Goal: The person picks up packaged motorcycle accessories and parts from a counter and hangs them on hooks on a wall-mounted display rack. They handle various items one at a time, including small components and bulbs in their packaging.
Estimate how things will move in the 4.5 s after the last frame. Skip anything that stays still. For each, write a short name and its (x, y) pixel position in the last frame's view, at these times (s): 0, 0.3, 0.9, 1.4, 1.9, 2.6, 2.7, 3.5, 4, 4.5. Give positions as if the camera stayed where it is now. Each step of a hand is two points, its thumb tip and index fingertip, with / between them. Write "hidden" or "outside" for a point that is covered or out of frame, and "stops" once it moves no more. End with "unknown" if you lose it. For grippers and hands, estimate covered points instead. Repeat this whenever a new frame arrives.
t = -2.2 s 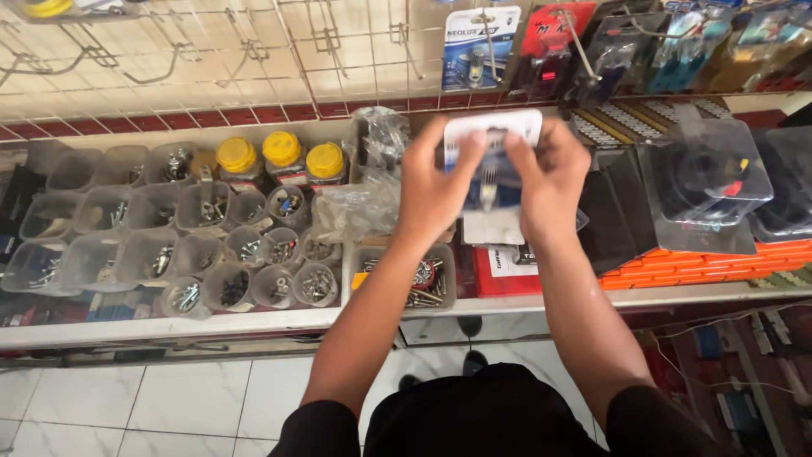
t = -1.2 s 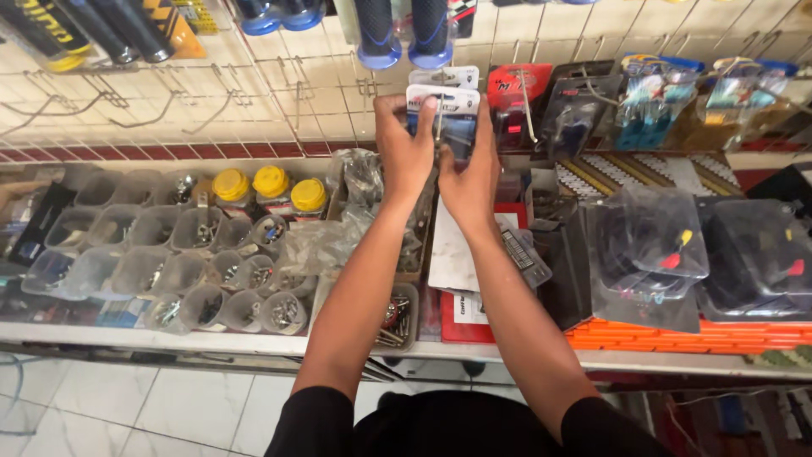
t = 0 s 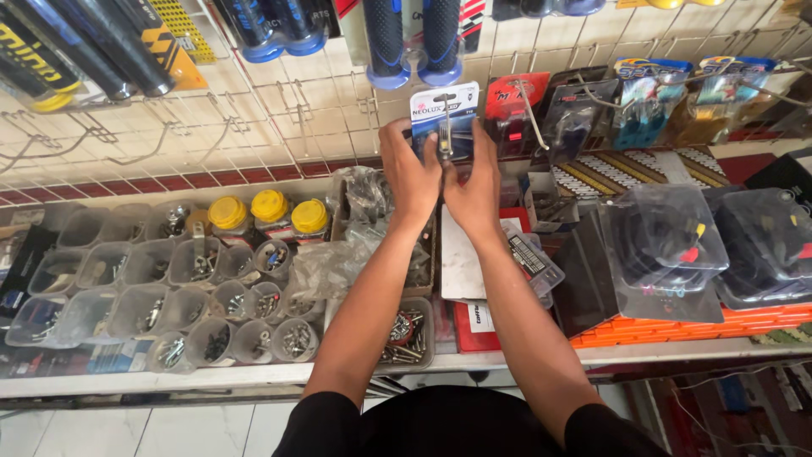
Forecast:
Neolux LED bulb blister pack: (445, 123) (445, 118) (448, 120) (449, 120) (449, 120) (462, 122) (462, 122) (462, 122) (462, 122) hidden
left hand: (433, 138)/(410, 124) (430, 138)/(411, 123) (419, 135)/(415, 127) (421, 137)/(416, 125) (427, 142)/(413, 124) (425, 189)/(405, 158) (419, 206)/(401, 175) (374, 330)/(343, 302) outside outside
right hand: (450, 165)/(477, 120) (449, 165)/(476, 120) (445, 167)/(476, 125) (444, 168)/(477, 124) (445, 168)/(478, 124) (443, 194)/(461, 157) (436, 205)/(448, 170) (389, 327)/(375, 294) outside/(414, 455) outside

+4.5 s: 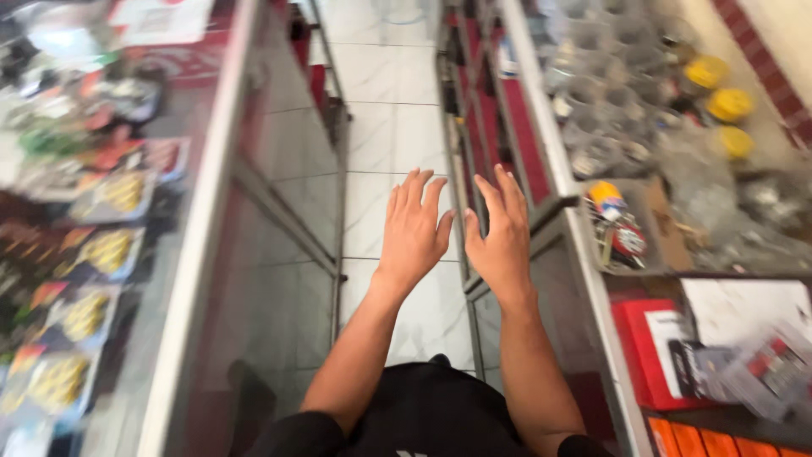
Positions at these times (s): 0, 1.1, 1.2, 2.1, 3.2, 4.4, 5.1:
left hand: (450, 212)/(441, 179) (174, 422)/(128, 410) (155, 437)/(105, 428) outside outside outside outside
right hand: (470, 213)/(479, 175) (186, 405)/(151, 380) (167, 418)/(130, 396) outside outside outside outside

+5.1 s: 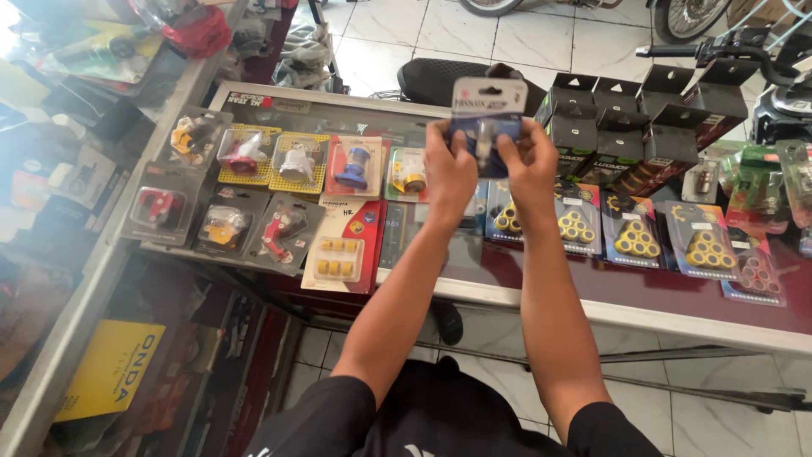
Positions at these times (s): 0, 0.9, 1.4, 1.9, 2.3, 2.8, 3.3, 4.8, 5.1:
Neolux LED bulb blister pack: (487, 124) (652, 427) outside outside outside hidden hidden hidden hidden
left hand: (459, 130)/(454, 128) (611, 381)/(622, 375) outside outside unknown
right hand: (498, 134)/(503, 121) (641, 411)/(647, 409) outside outside outside unknown

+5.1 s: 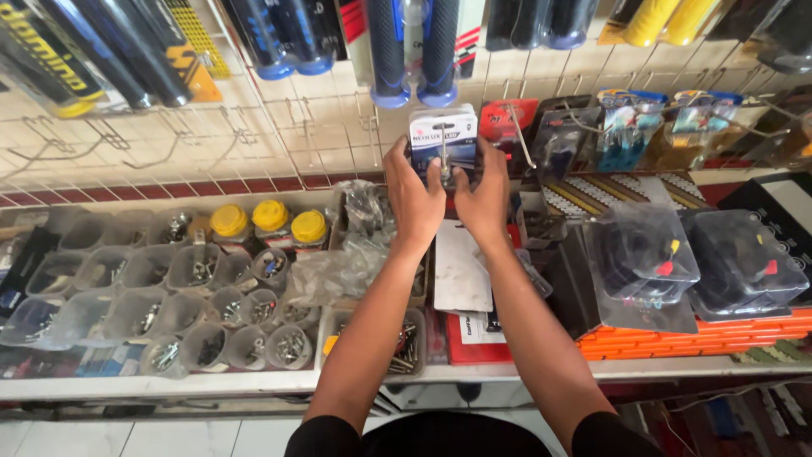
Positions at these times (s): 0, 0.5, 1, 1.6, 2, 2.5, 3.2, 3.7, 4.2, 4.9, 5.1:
Neolux LED bulb blister pack: (444, 150) (443, 148) (443, 145) (461, 149) (461, 149) (461, 149) (461, 149) hidden hidden hidden hidden
left hand: (435, 162)/(406, 136) (433, 170)/(408, 139) (432, 173)/(406, 140) (424, 198)/(396, 166) (385, 237)/(364, 197) (325, 286)/(306, 247) (397, 412)/(357, 390) outside outside outside outside
right hand: (461, 173)/(477, 138) (461, 173)/(480, 138) (460, 175)/(482, 139) (457, 208)/(480, 174) (400, 239)/(399, 213) (344, 287)/(334, 255) (410, 405)/(381, 382) outside outside outside outside

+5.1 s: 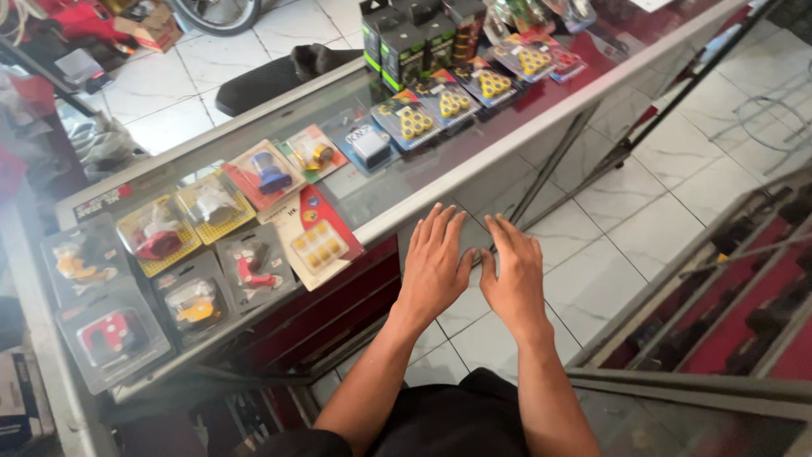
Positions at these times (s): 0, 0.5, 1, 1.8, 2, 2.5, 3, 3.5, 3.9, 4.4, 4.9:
black and green Luximos box: (402, 57) (402, 57) (402, 57) (402, 57) (402, 57) (402, 57) (348, 36) (338, 12) outside outside (412, 49)
left hand: (470, 252)/(460, 213) (468, 211)/(453, 176) (488, 155)/(470, 118) (424, 118)/(391, 84) (412, 103)/(379, 60) (405, 85)/(374, 27) (361, 64)/(309, 2) (346, 40)/outside (332, 27)/outside (371, 7)/outside (396, 31)/(392, 28)
right hand: (486, 250)/(490, 218) (475, 210)/(470, 175) (496, 150)/(490, 118) (440, 128)/(429, 95) (432, 114)/(419, 78) (422, 90)/(404, 59) (375, 72)/(354, 35) (375, 46)/outside (334, 38)/outside (360, 26)/outside (419, 85)/(419, 16)

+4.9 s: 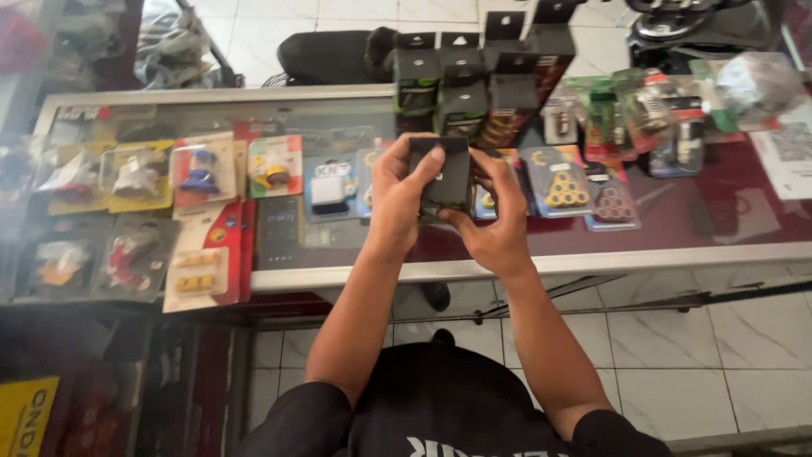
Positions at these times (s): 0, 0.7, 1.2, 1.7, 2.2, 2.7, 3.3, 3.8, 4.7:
black and green Luximos box: (440, 176) outside outside outside outside hidden hidden hidden hidden
left hand: (438, 152)/(439, 146) (580, 352)/(585, 331) outside outside outside unknown
right hand: (436, 211)/(466, 150) (567, 396)/(627, 357) outside outside outside unknown

